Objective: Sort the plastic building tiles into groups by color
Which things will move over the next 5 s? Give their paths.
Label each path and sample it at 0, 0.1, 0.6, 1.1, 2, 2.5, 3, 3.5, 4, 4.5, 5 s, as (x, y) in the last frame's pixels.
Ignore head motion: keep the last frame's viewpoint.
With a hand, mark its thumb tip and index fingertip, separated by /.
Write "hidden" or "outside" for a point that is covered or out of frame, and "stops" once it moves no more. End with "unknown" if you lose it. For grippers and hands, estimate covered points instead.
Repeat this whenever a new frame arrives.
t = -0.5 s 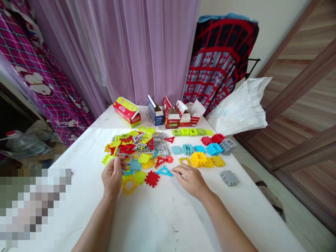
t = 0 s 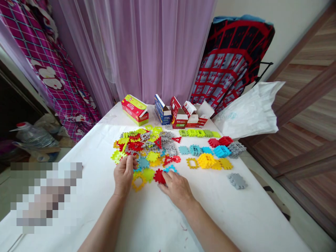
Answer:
red solid square tile: (159, 176) (159, 175) (160, 174) (169, 167) (166, 177) (216, 130) (214, 140) stops
left hand: (132, 157)/(136, 159) (137, 159)/(141, 162) (145, 162)/(148, 166) (152, 165)/(153, 165) (168, 175)/(164, 177) (161, 172)/(162, 174) (160, 171)/(160, 174) (160, 172)/(159, 174) (150, 166)/(152, 168) (127, 156)/(130, 155) (128, 155)/(125, 150)
right hand: (160, 183)/(162, 178) (161, 180)/(163, 181) (160, 180)/(163, 175) (177, 164)/(176, 177) (167, 183)/(164, 170) (217, 136)/(213, 128) (220, 143)/(214, 136) (222, 140)/(212, 136) (193, 141)/(188, 140) (144, 162)/(143, 152) (162, 164)/(158, 158)

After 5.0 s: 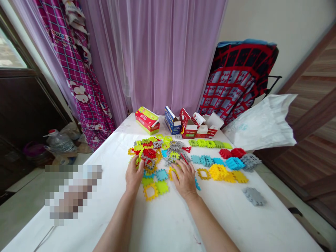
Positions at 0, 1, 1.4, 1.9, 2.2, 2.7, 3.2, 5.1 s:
lime green window tile: (132, 163) (132, 163) (168, 185) (169, 184) (169, 184) (165, 188) (169, 182) (198, 139)
left hand: (142, 161)/(139, 156) (161, 177)/(159, 164) (159, 181)/(160, 179) (167, 191)/(166, 181) (166, 189)/(165, 179) (164, 183)/(165, 178) (168, 181)/(165, 176) (155, 174)/(156, 173)
right hand: (174, 172)/(170, 166) (185, 182)/(179, 179) (172, 194)/(172, 180) (176, 194)/(172, 178) (174, 193)/(173, 176) (175, 195)/(168, 177) (177, 184)/(174, 177) (201, 143)/(197, 134)

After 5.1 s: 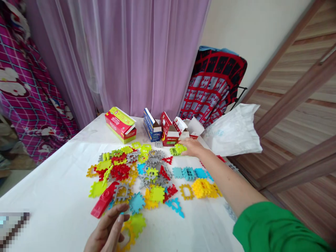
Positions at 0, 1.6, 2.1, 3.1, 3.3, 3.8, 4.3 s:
lime green solid square tile: hidden hidden hidden (127, 202) (149, 198) (153, 200) (155, 205)
left hand: (122, 217)/(126, 207) (115, 213)/(117, 205) (97, 212)/(102, 210) (118, 203)/(119, 205) (137, 197)/(138, 197) (144, 200)/(144, 202) (150, 207)/(146, 205)
right hand: (182, 153)/(179, 142) (185, 153)/(181, 145) (165, 205)/(158, 204) (162, 207)/(155, 205) (159, 211)/(159, 194) (155, 211)/(160, 191) (155, 217)/(159, 197)

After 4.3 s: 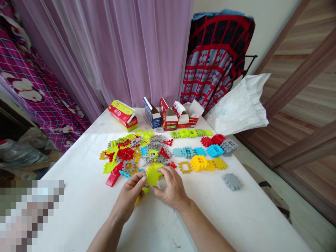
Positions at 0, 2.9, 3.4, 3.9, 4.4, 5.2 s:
lime green solid square tile: (153, 176) (207, 130) stops
right hand: (154, 185)/(157, 170) (211, 134)/(207, 128) (206, 124)/(202, 121) (164, 185)/(159, 184) (170, 183)/(164, 181) (170, 184)/(165, 182)

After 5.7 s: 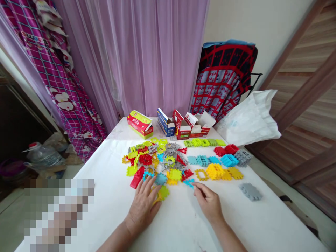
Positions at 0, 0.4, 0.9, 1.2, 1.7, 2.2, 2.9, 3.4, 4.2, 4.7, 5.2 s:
left hand: (158, 201)/(162, 189) (158, 199)/(163, 188) (157, 199)/(163, 186) (157, 197)/(160, 183) (158, 196)/(159, 184) (160, 196)/(156, 188) (161, 198)/(159, 196) (165, 184)/(162, 175) (155, 177)/(153, 175) stops
right hand: (195, 188)/(191, 185) (193, 188)/(192, 187) (195, 186)/(191, 185) (186, 193)/(180, 193) (183, 198)/(176, 198) (182, 199)/(176, 199) (172, 187)/(167, 186) (176, 183)/(171, 183) stops

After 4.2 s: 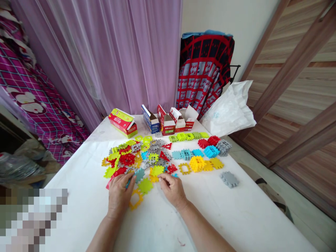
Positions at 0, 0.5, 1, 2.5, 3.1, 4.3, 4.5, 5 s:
light blue solid square tile: (139, 175) (139, 175) (139, 175) (149, 191) (176, 154) (175, 156) (176, 156) hidden
left hand: (136, 177)/(135, 175) (132, 177)/(132, 173) (134, 177)/(134, 174) (144, 184)/(148, 184) (141, 182)/(145, 180) (142, 183)/(145, 181) (142, 183)/(145, 181) (138, 180)/(142, 178)
right hand: (161, 179)/(157, 179) (160, 180)/(155, 180) (159, 181)/(155, 181) (149, 198)/(146, 180) (179, 158)/(172, 144) (179, 162)/(171, 150) (181, 162)/(171, 151) (165, 160)/(163, 156)

